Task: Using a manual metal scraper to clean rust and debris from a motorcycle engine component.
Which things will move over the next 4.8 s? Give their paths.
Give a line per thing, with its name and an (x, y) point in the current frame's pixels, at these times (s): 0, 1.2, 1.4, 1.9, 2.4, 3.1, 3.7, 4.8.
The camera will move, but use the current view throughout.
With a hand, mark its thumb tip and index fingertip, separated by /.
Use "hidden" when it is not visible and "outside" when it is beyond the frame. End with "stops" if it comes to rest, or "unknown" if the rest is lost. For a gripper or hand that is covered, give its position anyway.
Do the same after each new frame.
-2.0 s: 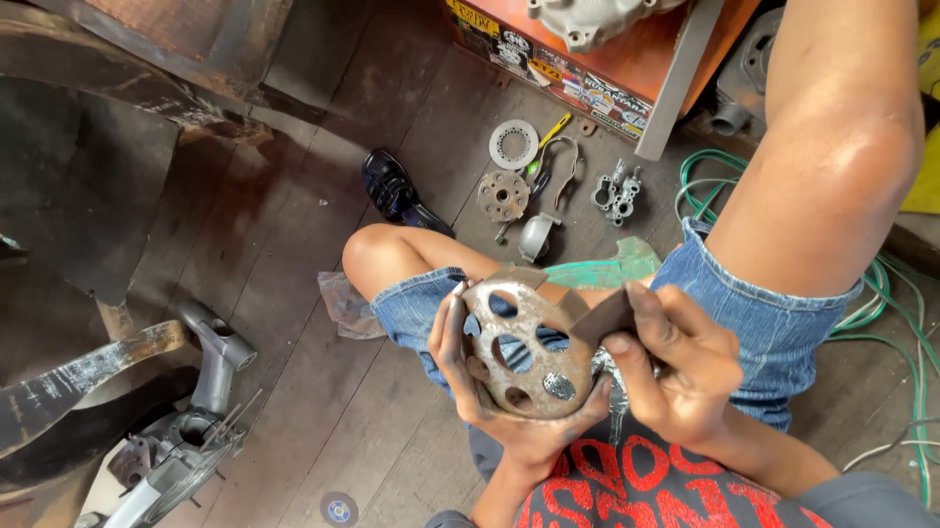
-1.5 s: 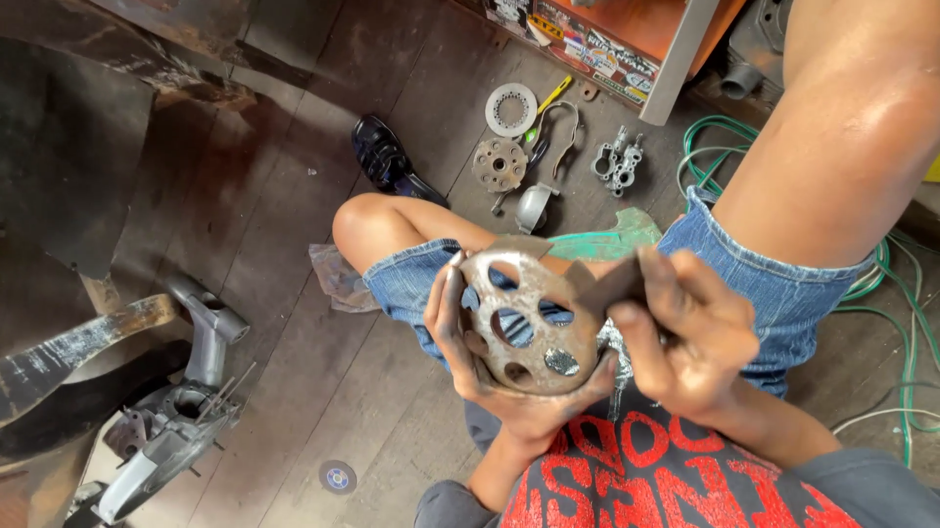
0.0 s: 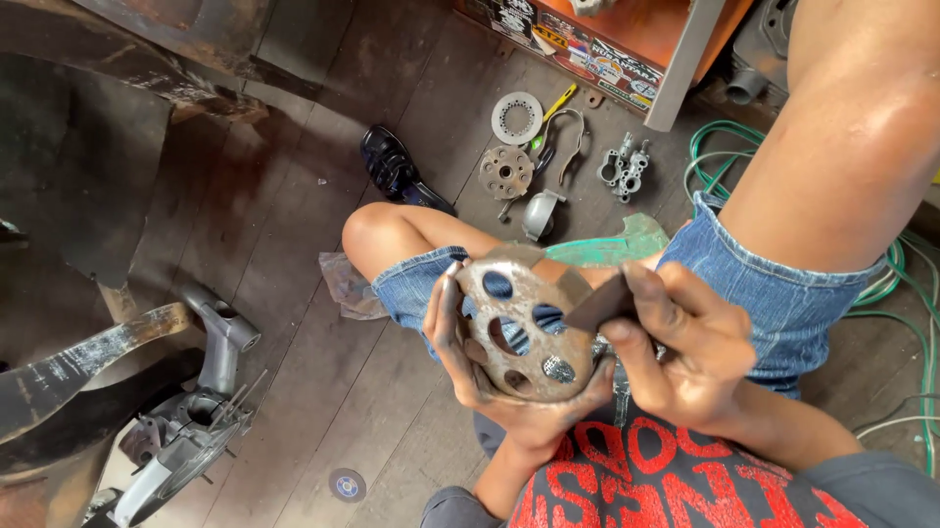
left hand: (610, 362)/(453, 296) (626, 360)/(477, 270) (635, 366)/(481, 268) (634, 368)/(480, 274) (638, 370)/(479, 270) (637, 348)/(483, 252) (627, 340)/(474, 252) (632, 344)/(479, 266)
right hand: (613, 313)/(623, 262) (636, 305)/(653, 249) (644, 294)/(661, 242) (643, 309)/(657, 253) (647, 297)/(657, 235) (648, 298)/(675, 244) (638, 291)/(661, 230) (635, 292)/(650, 232)

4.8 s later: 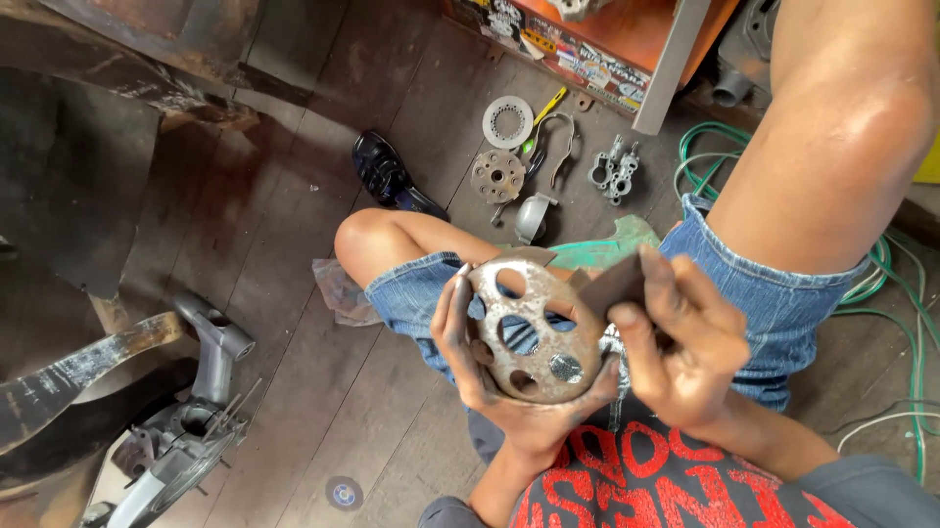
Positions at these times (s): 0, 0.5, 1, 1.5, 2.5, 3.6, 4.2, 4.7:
left hand: (613, 360)/(465, 282) (622, 348)/(468, 269) (610, 344)/(464, 268) (639, 333)/(484, 252) (613, 348)/(471, 252) (596, 322)/(460, 234) (570, 353)/(516, 216) (584, 387)/(559, 230)
right hand: (618, 307)/(632, 249) (650, 292)/(667, 236) (648, 300)/(666, 243) (664, 291)/(672, 232) (636, 298)/(651, 243) (633, 289)/(644, 229) (660, 291)/(668, 201) (695, 326)/(687, 255)

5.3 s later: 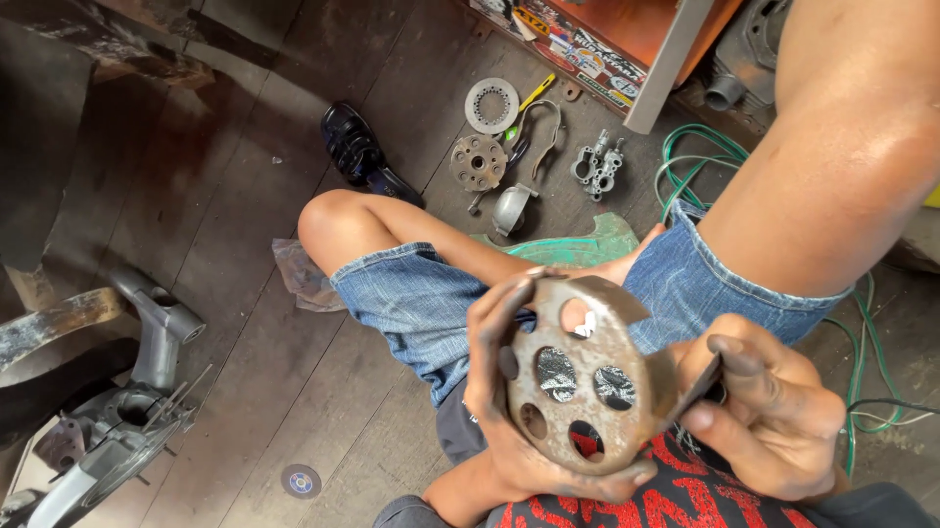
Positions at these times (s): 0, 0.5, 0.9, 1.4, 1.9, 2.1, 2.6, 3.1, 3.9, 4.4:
left hand: (631, 463)/(553, 271) (649, 426)/(510, 276) (650, 425)/(514, 277) (634, 407)/(493, 280) (639, 404)/(501, 280) (641, 410)/(498, 278) (638, 401)/(504, 274) (635, 386)/(501, 268) (629, 386)/(493, 266) (623, 380)/(486, 267)
right hand: (688, 414)/(713, 349) (667, 369)/(696, 340) (668, 364)/(701, 347) (658, 367)/(680, 334) (667, 349)/(692, 315) (667, 350)/(683, 308) (662, 344)/(680, 302) (659, 343)/(676, 301) (660, 333)/(667, 301) (655, 326)/(667, 271)

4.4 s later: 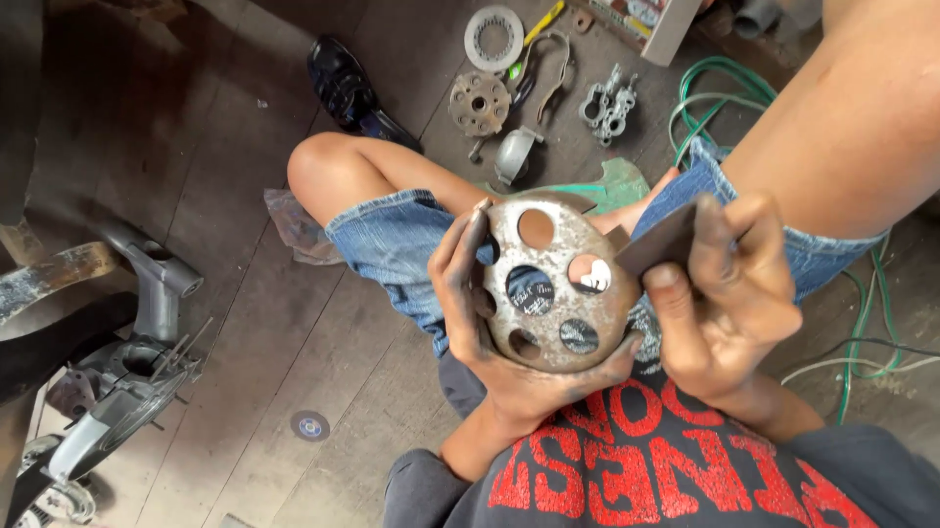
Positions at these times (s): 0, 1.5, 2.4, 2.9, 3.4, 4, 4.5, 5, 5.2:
left hand: (627, 336)/(478, 217) (611, 365)/(496, 217) (615, 401)/(587, 222) (608, 411)/(584, 225) (578, 423)/(567, 250) (548, 437)/(586, 308) (553, 445)/(593, 329) (553, 443)/(586, 326) (550, 442)/(582, 324)
right hand: (661, 280)/(676, 220) (684, 295)/(720, 274) (696, 317)/(726, 231) (699, 344)/(725, 287) (651, 366)/(653, 354) (629, 402)/(593, 377) (622, 439)/(593, 382) (598, 425)/(583, 383) (594, 424)/(580, 395)

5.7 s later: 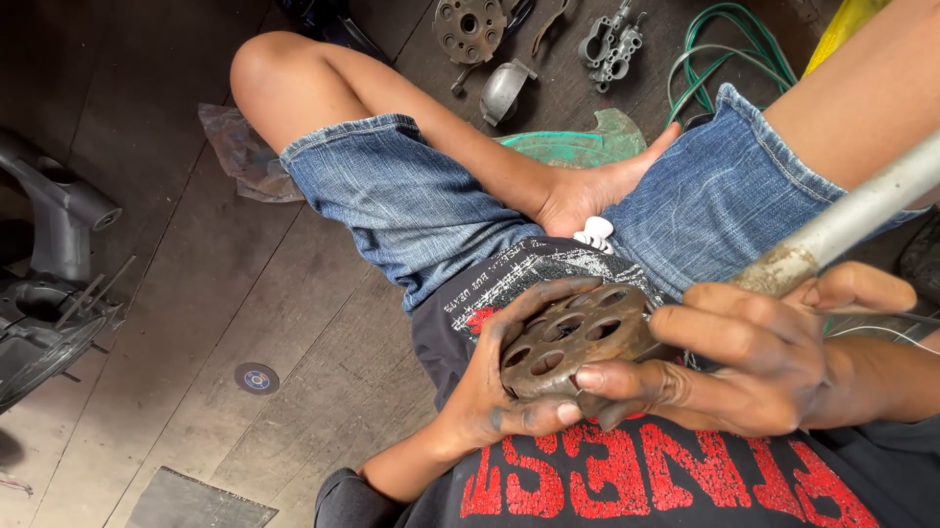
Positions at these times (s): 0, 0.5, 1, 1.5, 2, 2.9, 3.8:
left hand: (566, 423)/(595, 288) (571, 426)/(604, 285) (564, 424)/(613, 288) (572, 425)/(619, 282) (575, 431)/(617, 281) (603, 462)/(608, 259) (606, 460)/(588, 241)
right hand: (609, 387)/(594, 360) (599, 395)/(601, 348) (599, 407)/(606, 341) (611, 391)/(616, 360) (614, 390)/(622, 363) (612, 475)/(701, 313) (719, 279)/(733, 196)

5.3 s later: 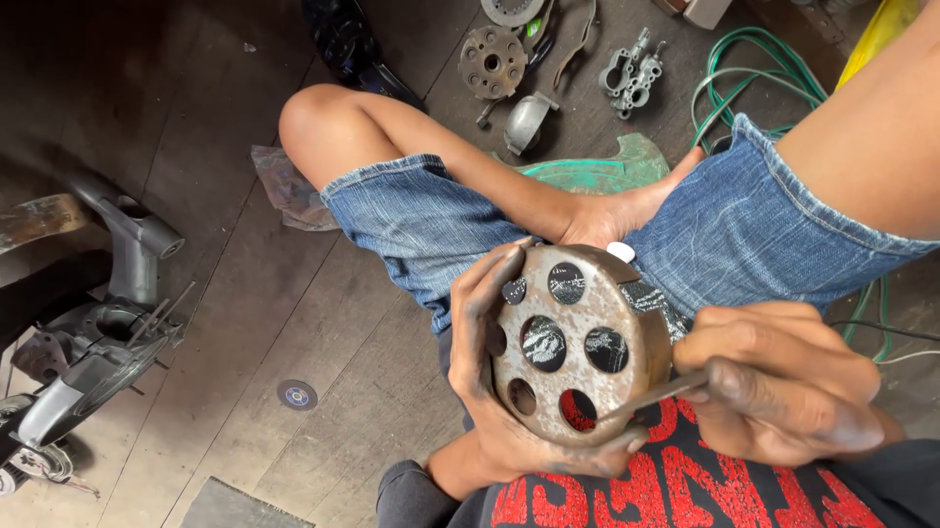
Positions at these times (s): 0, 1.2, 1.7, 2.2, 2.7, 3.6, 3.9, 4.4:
left hand: (643, 435)/(512, 254) (632, 424)/(516, 253) (633, 428)/(515, 252) (644, 428)/(521, 258) (646, 414)/(525, 250) (668, 493)/(582, 275) (678, 473)/(562, 275) (667, 448)/(541, 257)
right hand: (681, 386)/(713, 382) (666, 340)/(687, 336) (669, 322)/(688, 305) (671, 312)/(682, 292) (676, 312)/(682, 299) (730, 327)/(749, 308) (721, 355)/(754, 352) (697, 331)/(726, 327)

